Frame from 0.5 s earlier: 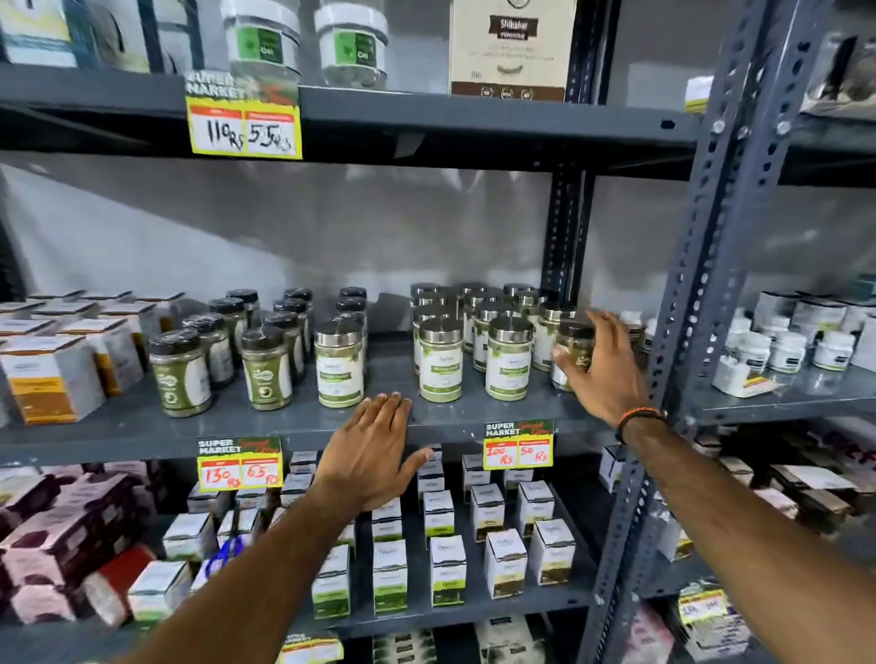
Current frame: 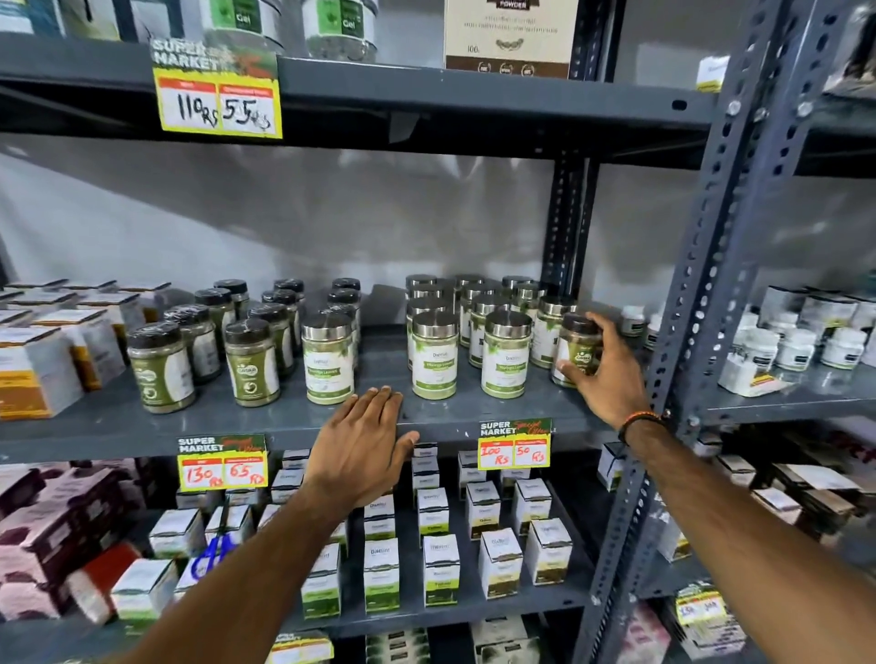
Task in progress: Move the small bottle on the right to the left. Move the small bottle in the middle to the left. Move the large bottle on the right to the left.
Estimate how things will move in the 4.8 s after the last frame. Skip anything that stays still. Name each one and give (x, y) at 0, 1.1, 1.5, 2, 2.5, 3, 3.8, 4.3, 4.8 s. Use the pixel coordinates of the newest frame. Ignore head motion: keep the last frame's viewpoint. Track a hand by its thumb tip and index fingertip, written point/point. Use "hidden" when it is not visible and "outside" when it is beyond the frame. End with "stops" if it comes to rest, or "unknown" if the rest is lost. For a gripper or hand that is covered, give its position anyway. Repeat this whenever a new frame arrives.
small green bottle with black lid: (575, 352) (404, 353) (333, 373) (298, 382) (290, 379) stops
large white-labelled jar with silver lid: (327, 359) (327, 359) (327, 359) (327, 359) (327, 359) (327, 359) (332, 357) (386, 344) (562, 347)
left hand: (411, 430)/(392, 395) (220, 439)/(200, 385) (97, 441)/(83, 400) (114, 440)/(114, 409) (116, 439)/(116, 407) (119, 439)/(117, 404) (118, 440)/(117, 404) (213, 467)/(216, 400) (408, 424)/(392, 378)
right hand: (557, 366)/(589, 315) (382, 364)/(415, 294) (311, 390)/(349, 324) (274, 407)/(322, 329) (270, 424)/(306, 372) (288, 394)/(331, 357) (323, 378)/(339, 312) (380, 360)/(404, 288) (553, 361)/(579, 295)

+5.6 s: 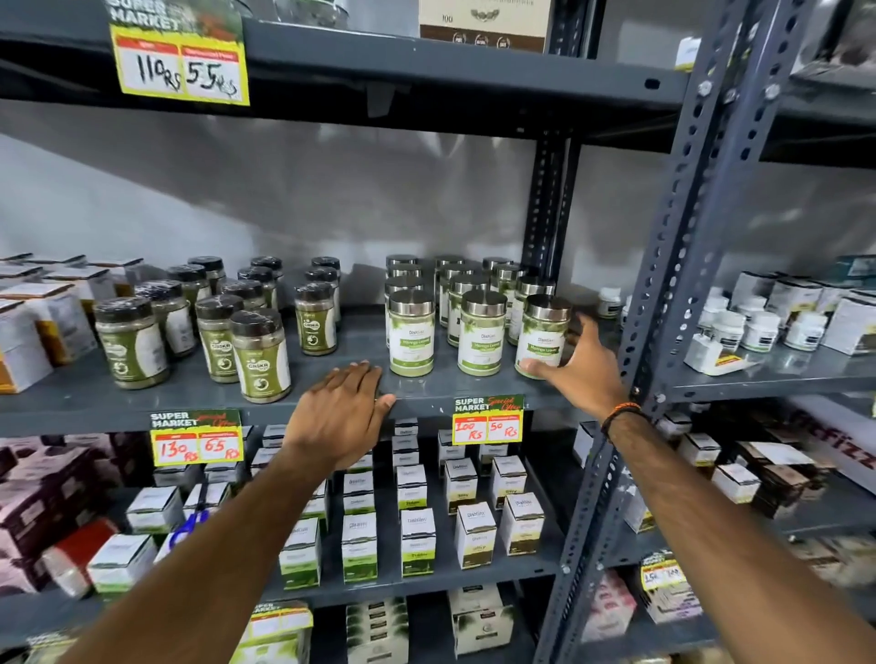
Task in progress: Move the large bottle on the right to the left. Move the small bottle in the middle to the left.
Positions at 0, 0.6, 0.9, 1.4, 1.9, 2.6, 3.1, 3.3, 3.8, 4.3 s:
small green bottle with black lid: (260, 356) (260, 356) (260, 356) (260, 356) (260, 356) (262, 352) (276, 348) (290, 345) (309, 339) (308, 338)
left hand: (387, 394)/(372, 374) (388, 394)/(371, 372) (387, 396)/(370, 373) (390, 404)/(377, 372) (274, 453)/(270, 394) (63, 410)/(65, 375) (74, 411)/(79, 379) stops
right hand: (522, 366)/(575, 316) (527, 371)/(549, 350) (527, 367)/(550, 349) (542, 373)/(579, 356) (348, 356)/(381, 317) (231, 388)/(272, 355) (247, 385)/(287, 353) (263, 381)/(299, 350) (285, 372)/(320, 351) (284, 377)/(315, 358)

